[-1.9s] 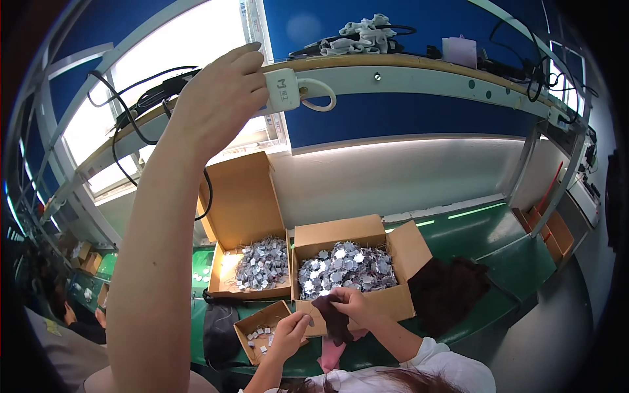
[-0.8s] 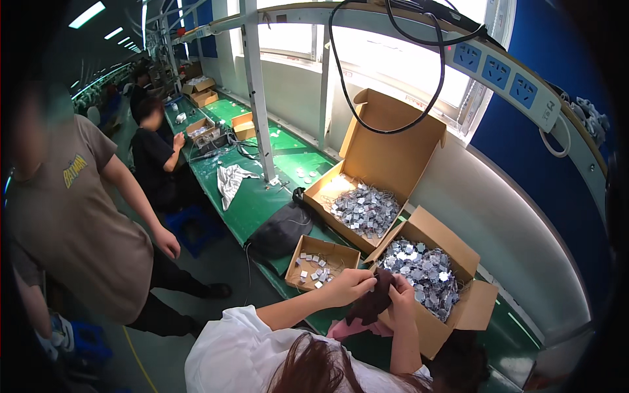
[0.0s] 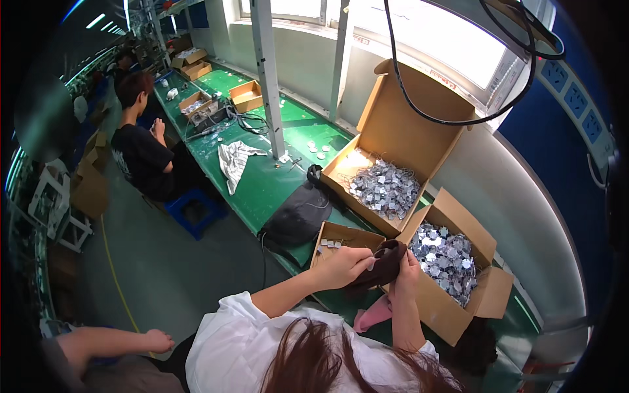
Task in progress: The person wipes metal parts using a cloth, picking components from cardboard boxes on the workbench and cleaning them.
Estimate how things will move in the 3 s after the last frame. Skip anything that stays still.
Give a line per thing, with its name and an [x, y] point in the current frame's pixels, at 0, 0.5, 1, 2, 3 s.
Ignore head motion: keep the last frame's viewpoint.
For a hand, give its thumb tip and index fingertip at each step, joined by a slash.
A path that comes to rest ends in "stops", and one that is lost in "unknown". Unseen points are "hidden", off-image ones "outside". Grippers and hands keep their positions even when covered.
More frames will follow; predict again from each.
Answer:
dark brown wiping cloth: [381, 266] [433, 281] [420, 312] [408, 300] [449, 285]
small square metal part with wires: [372, 263] [426, 258] hidden hidden [450, 274]
left hand: [372, 260]/[367, 265] [428, 249]/[428, 253] [432, 295]/[429, 292] [407, 284]/[404, 288] [439, 266]/[428, 275]
right hand: [408, 248]/[398, 244] [461, 289]/[454, 272] [446, 307]/[441, 299] [425, 285]/[426, 278] [469, 271]/[464, 266]

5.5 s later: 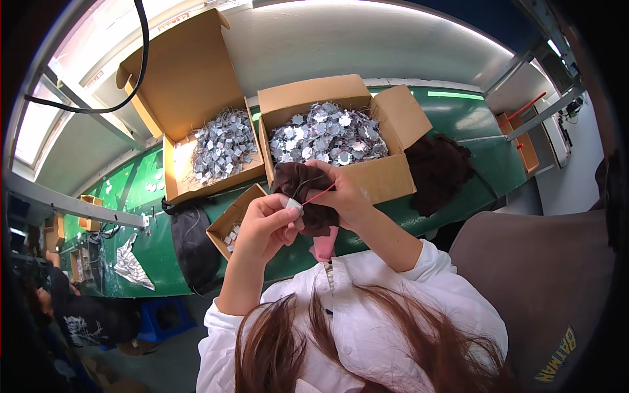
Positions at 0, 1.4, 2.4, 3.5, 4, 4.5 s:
dark brown wiping cloth: [308, 195] [318, 190] [310, 205] [308, 194] [342, 173] [369, 180]
small square metal part with wires: [294, 205] [296, 206] [301, 218] [300, 219] [290, 239] [243, 228]
left hand: [291, 209]/[293, 210] [288, 203]/[300, 207] [292, 211]/[301, 221] [291, 215]/[301, 224] [283, 236]/[292, 242] [249, 230]/[241, 227]
right hand: [306, 195]/[299, 174] [321, 173]/[308, 167] [303, 205]/[293, 199] [308, 180]/[300, 178] [377, 124]/[365, 119] [428, 140]/[413, 132]

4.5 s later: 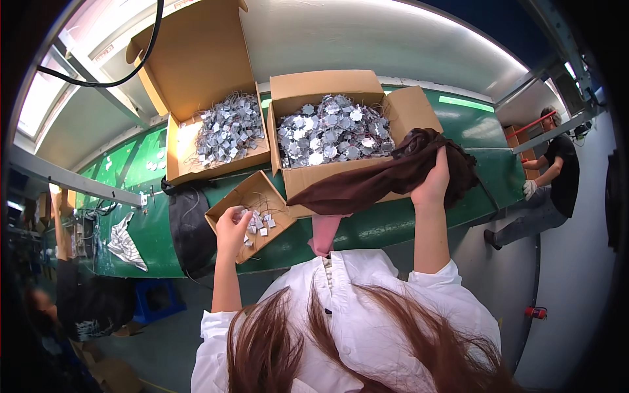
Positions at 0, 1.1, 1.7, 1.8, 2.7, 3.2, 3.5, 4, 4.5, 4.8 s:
dark brown wiping cloth: [378, 177] [450, 198] [435, 174] [427, 170] [392, 186] [411, 184] [421, 194] [394, 204] [383, 205] [379, 203]
small square metal part with wires: hidden hidden hidden hidden [374, 170] [412, 202] [407, 220] hidden hidden hidden
left hand: [250, 216]/[242, 212] [329, 129]/[326, 124] [327, 111]/[324, 111] [334, 116]/[333, 115] [364, 153]/[365, 154] [408, 191]/[406, 188] [407, 205]/[406, 202] [323, 258]/[319, 256] [303, 248]/[300, 245] [345, 241]/[342, 240]
right hand: [442, 144]/[428, 134] [472, 170]/[456, 182] [433, 155]/[429, 156] [425, 149]/[417, 150] [388, 160]/[383, 164] [400, 152]/[395, 156] [406, 164]/[404, 173] [384, 193]/[382, 194] [382, 200]/[377, 198] [383, 194]/[378, 192]

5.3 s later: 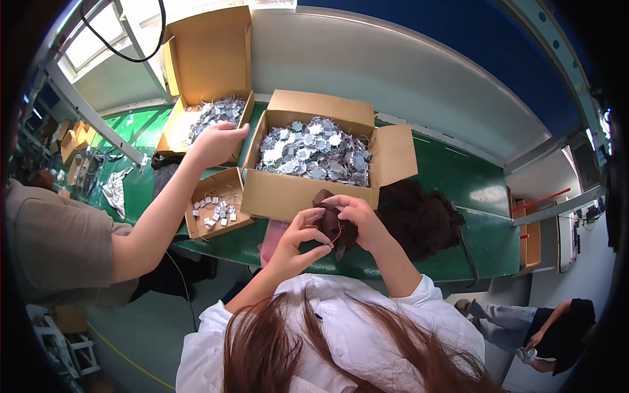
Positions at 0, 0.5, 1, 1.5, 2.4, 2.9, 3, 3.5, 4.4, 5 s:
dark brown wiping cloth: [334, 223] [347, 228] [339, 210] [325, 215] [328, 221] [339, 254] [341, 290] [339, 380] [321, 263] [313, 236]
small square metal part with wires: hidden [322, 240] [333, 207] [309, 237] hidden hidden hidden hidden hidden hidden
left hand: [327, 251]/[328, 245] [321, 234]/[322, 233] [321, 184]/[322, 184] [332, 178]/[333, 173] [253, 182]/[277, 183] [271, 203]/[273, 213] [284, 211]/[284, 220] [307, 226]/[306, 231] [315, 215]/[338, 209] [325, 216]/[334, 219]
right hand: [336, 211]/[325, 207] [338, 206]/[331, 199] [357, 200]/[355, 198] [332, 218]/[318, 194] [333, 188]/[316, 193] [349, 233]/[343, 222] [357, 267]/[357, 255] [377, 385]/[379, 375] [362, 243]/[345, 225] [322, 229]/[329, 224]

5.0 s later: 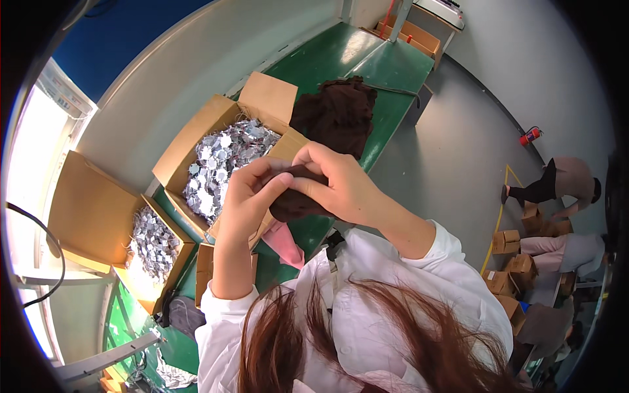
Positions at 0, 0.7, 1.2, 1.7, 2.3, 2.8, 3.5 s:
dark brown wiping cloth: [298, 195] [312, 218] [323, 204] [319, 186] [309, 207] [313, 194] [312, 198]
left hand: [286, 174]/[293, 169] [300, 204]/[300, 203] [300, 181]/[308, 168] [296, 169]/[305, 160] [291, 162]/[303, 160] [296, 167]/[305, 165] [299, 177]/[309, 168]
right hand: [296, 181]/[295, 175] [305, 193]/[312, 186] [313, 181]/[316, 168] [326, 177]/[329, 168] [324, 190]/[318, 172] [321, 189]/[319, 171] [322, 157]/[327, 154]

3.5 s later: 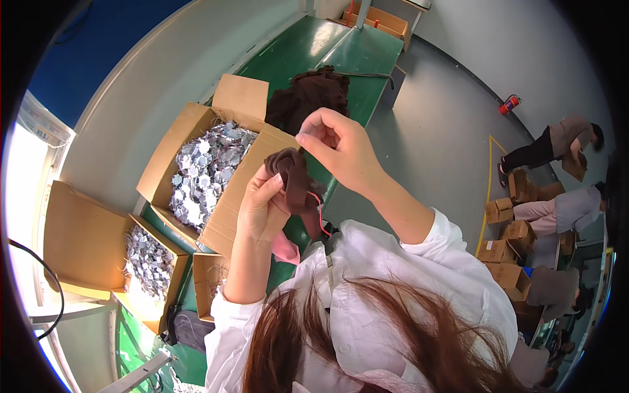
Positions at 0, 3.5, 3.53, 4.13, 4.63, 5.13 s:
dark brown wiping cloth: [296, 187] [254, 178] [254, 179] [257, 178] [256, 181] [251, 187]
small square metal part with wires: hidden [276, 178] [277, 178] [273, 180] [266, 180] [265, 190]
left hand: [279, 167]/[288, 158] [264, 179]/[253, 172] [264, 179]/[254, 172] [257, 178]/[257, 170] [251, 181]/[250, 169] [249, 189]/[253, 183]
right hand: [300, 143]/[304, 140] [281, 185]/[279, 178] [281, 184]/[280, 178] [277, 183]/[281, 183] [284, 183]/[292, 182] [267, 189]/[265, 190]

